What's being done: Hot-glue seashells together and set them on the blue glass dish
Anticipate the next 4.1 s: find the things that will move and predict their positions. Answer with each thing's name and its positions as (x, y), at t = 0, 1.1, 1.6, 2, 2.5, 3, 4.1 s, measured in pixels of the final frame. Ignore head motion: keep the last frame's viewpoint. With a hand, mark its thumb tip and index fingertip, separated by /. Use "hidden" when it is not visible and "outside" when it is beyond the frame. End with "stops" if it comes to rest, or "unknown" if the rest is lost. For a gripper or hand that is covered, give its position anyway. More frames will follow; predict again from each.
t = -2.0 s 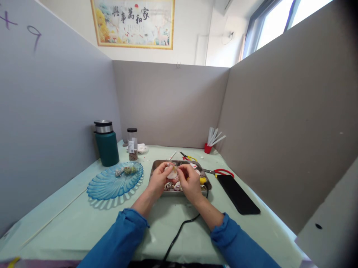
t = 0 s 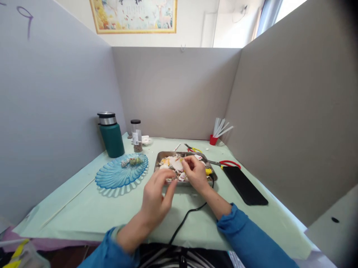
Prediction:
white scallop shell piece: (177, 165) (177, 166) (177, 166) (176, 166) (177, 166) (177, 164) (170, 161)
right hand: (183, 160)/(183, 162) (182, 162)/(182, 164) (182, 162)/(182, 164) (181, 163)/(181, 164) (182, 161)/(181, 162) (184, 159)/(183, 160) (174, 168)/(174, 171)

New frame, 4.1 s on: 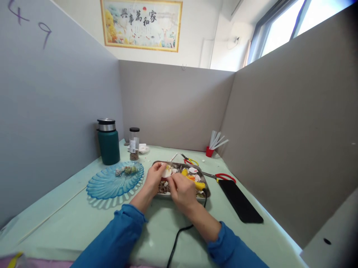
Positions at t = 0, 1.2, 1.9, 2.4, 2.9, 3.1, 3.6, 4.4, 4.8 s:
white scallop shell piece: (167, 172) (172, 176) (172, 176) (173, 176) (172, 175) (171, 176) (171, 175) (164, 170) (166, 170)
yellow hot glue gun: (194, 181) (194, 181) (194, 181) (194, 181) (194, 181) (194, 181) (194, 181) (187, 178) (195, 158)
left hand: (169, 164)/(167, 167) (176, 170)/(175, 171) (176, 170)/(174, 171) (176, 169)/(176, 169) (175, 168)/(174, 170) (175, 168)/(174, 171) (175, 170)/(174, 170) (168, 164)/(165, 165) (170, 164)/(167, 165)
right hand: (170, 179)/(170, 183) (180, 173)/(179, 174) (180, 172)/(179, 173) (180, 172)/(178, 173) (179, 172)/(177, 173) (179, 172)/(177, 174) (178, 172)/(177, 170) (193, 183)/(192, 179) (194, 166)/(192, 166)

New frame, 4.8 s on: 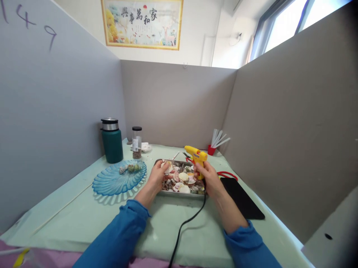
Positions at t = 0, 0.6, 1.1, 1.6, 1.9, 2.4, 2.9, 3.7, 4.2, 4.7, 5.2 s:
yellow hot glue gun: (197, 155) (185, 166) (185, 167) (185, 166) (184, 168) (186, 166) (184, 168) stops
right hand: (196, 163)/(194, 164) (182, 174)/(182, 173) (181, 174)/(181, 175) (181, 174)/(181, 174) (179, 176)/(180, 174) (182, 173)/(183, 174) (181, 175)/(182, 174) (180, 176)/(183, 178) stops

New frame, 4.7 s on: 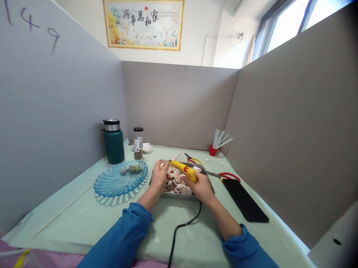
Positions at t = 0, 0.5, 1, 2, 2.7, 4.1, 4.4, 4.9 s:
white scallop shell piece: (164, 165) (166, 165) (166, 165) (163, 163) (164, 164) (163, 165) (164, 164) (173, 168)
yellow hot glue gun: (186, 170) (185, 171) (185, 171) (186, 170) (186, 169) (194, 167) (189, 178) (186, 181)
left hand: (169, 162)/(168, 163) (171, 164)/(170, 164) (172, 165)/(170, 163) (166, 161)/(164, 161) (168, 162)/(167, 162) (166, 162)/(165, 163) (169, 163)/(167, 163) (176, 164)/(174, 164)
right hand: (182, 176)/(186, 179) (182, 177)/(185, 179) (182, 177)/(186, 180) (183, 176)/(185, 178) (183, 175)/(185, 178) (190, 173)/(191, 171) (189, 182)/(190, 177) (181, 166)/(181, 169)

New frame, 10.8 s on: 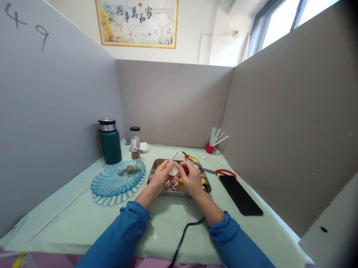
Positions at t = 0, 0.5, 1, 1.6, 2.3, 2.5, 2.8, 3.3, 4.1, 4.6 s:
left hand: (175, 163)/(177, 164) (176, 165)/(176, 164) (175, 163)/(174, 166) (175, 164)/(174, 168) (175, 164)/(174, 163) (175, 163)/(175, 163) (175, 164)/(174, 166) (174, 163)/(176, 161) (169, 157)/(176, 164) (174, 164)/(174, 164)

